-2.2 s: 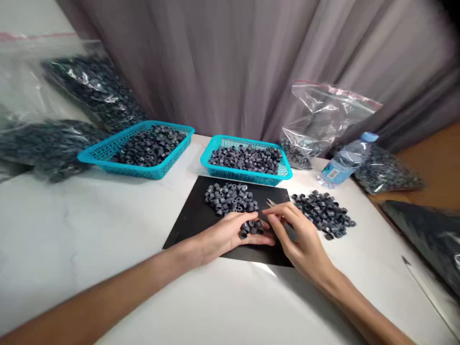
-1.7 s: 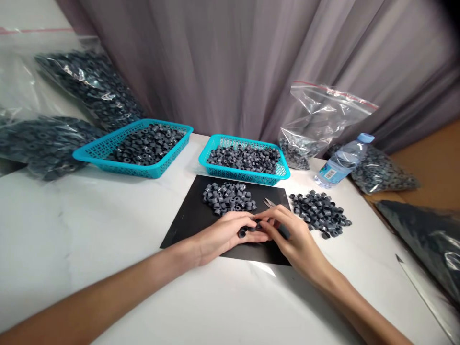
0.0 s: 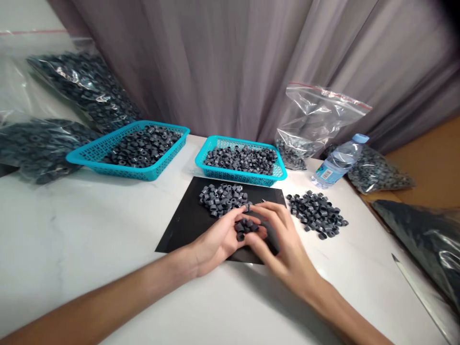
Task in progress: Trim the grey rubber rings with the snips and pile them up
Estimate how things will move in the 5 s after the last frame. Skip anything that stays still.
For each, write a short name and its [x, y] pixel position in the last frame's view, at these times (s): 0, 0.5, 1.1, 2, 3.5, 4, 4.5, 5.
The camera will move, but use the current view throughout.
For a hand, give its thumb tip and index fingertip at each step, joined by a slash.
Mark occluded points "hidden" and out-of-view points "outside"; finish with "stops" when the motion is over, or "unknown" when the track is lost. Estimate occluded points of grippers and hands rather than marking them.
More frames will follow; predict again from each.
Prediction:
small bunch of grey rubber rings: hidden hidden hidden hidden hidden [250, 201] [253, 207] [259, 217]
left hand: [247, 209]/[259, 216] [242, 200]/[269, 211] [243, 202]/[260, 216] [248, 210]/[251, 228] [235, 201]/[238, 192] [246, 208]/[248, 204] [252, 215]/[253, 206] [254, 217]/[254, 220]
right hand: [252, 235]/[250, 211] [248, 238]/[233, 222] [261, 224]/[246, 221] [311, 91]/[315, 89] [249, 206]/[248, 202] [255, 205]/[254, 200] [259, 204]/[260, 204] [267, 211]/[270, 213]

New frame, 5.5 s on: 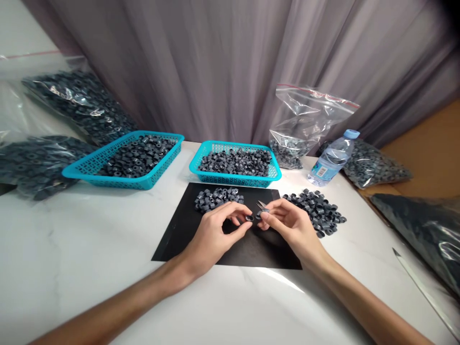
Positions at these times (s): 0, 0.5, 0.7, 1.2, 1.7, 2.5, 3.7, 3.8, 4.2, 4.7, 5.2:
small bunch of grey rubber rings: [254, 218] [255, 216] [255, 218] [255, 220] [255, 220] [259, 219] [256, 221] [255, 220] [255, 222] [258, 228] [254, 217]
left hand: [249, 223]/[251, 218] [254, 224]/[253, 213] [254, 224]/[253, 214] [256, 226]/[254, 218] [257, 224]/[249, 213] [253, 218]/[252, 216] [258, 228]/[256, 223] [256, 226]/[256, 221] [257, 230]/[258, 224] [260, 236]/[260, 231] [257, 225]/[256, 218]
right hand: [265, 216]/[268, 214] [264, 216]/[268, 215] [263, 218]/[267, 218] [264, 216]/[267, 217] [264, 215]/[269, 216] [267, 225]/[268, 221] [262, 222]/[266, 222] [266, 219]/[269, 218] [261, 221]/[268, 223] [264, 219]/[269, 222] [270, 216]/[269, 217]

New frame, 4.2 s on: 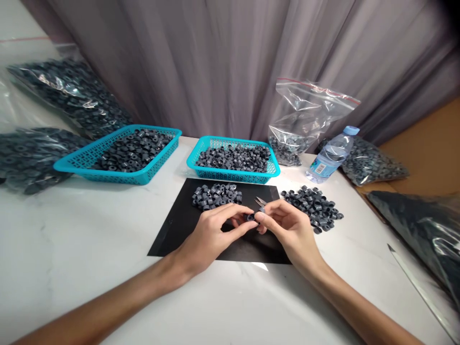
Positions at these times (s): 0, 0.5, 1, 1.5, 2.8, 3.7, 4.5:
grey rubber ring: hidden hidden [235, 257] [235, 257] [235, 257] [235, 258] [254, 215]
left hand: [254, 226]/[255, 220] [257, 231]/[258, 227] [255, 220]/[253, 214] [252, 213]/[252, 202] [251, 216]/[253, 209] [240, 197]/[223, 215] [250, 217]/[248, 209]
right hand: [258, 216]/[265, 219] [261, 214]/[267, 218] [268, 212]/[266, 213] [261, 218]/[257, 210] [259, 220]/[253, 209] [236, 269]/[235, 257] [257, 219]/[251, 211]

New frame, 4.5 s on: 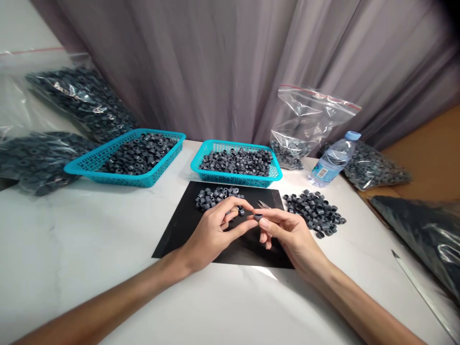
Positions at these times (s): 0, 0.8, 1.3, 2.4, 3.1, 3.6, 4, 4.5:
left hand: [254, 220]/[251, 212] [255, 218]/[252, 218] [255, 218]/[253, 219] [239, 200]/[245, 210] [236, 218]/[232, 213] [230, 216]/[231, 213] [241, 227]/[244, 223] [241, 234]/[244, 225]
right hand: [260, 222]/[254, 214] [261, 223]/[258, 212] [260, 223]/[259, 214] [321, 198]/[319, 200] [254, 232]/[240, 214] [254, 229]/[246, 219] [259, 227]/[254, 225] [253, 238]/[252, 232]

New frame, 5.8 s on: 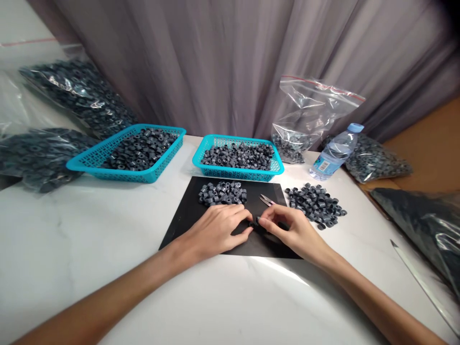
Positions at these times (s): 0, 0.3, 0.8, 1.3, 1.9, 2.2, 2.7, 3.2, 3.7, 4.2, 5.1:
grey rubber ring: [257, 220] [258, 218] [262, 215] [264, 218] [257, 207] hidden hidden hidden hidden hidden hidden
left hand: [251, 229]/[252, 223] [257, 226]/[258, 215] [260, 223]/[258, 216] [264, 224]/[261, 220] [259, 209]/[257, 214] [255, 215]/[255, 227] [257, 214]/[256, 225] [254, 216]/[253, 225] [258, 213]/[255, 225] [253, 201]/[243, 219] [252, 226]/[253, 226]
right hand: [259, 221]/[261, 226] [263, 217]/[261, 225] [269, 215]/[265, 224] [276, 213]/[272, 211] [268, 221]/[269, 217] [250, 239]/[251, 231] [252, 233]/[253, 223] [261, 219]/[260, 214] [260, 216]/[260, 219] [325, 193]/[324, 197] [275, 212]/[269, 209]

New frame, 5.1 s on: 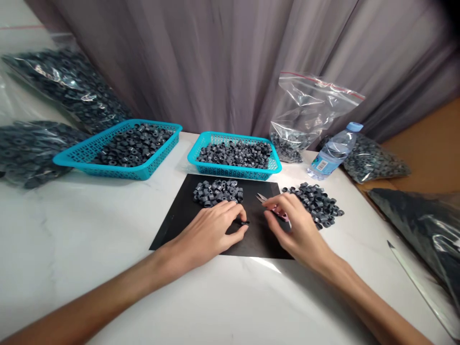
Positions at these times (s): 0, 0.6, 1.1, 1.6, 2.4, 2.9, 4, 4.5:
grey rubber ring: [245, 222] [259, 214] [259, 213] [260, 214] [258, 213] [259, 213] hidden hidden
left hand: [247, 226]/[248, 226] [257, 220]/[254, 214] [257, 220]/[253, 216] [258, 220]/[254, 214] [259, 216]/[257, 215] [260, 215]/[259, 216] [218, 188]/[220, 192] [231, 190]/[227, 202]
right hand: [271, 212]/[266, 209] [265, 222]/[263, 215] [267, 218]/[264, 216] [266, 219]/[263, 208] [266, 217]/[261, 209] [264, 217]/[259, 210] [246, 227]/[237, 205] [244, 225]/[235, 204]

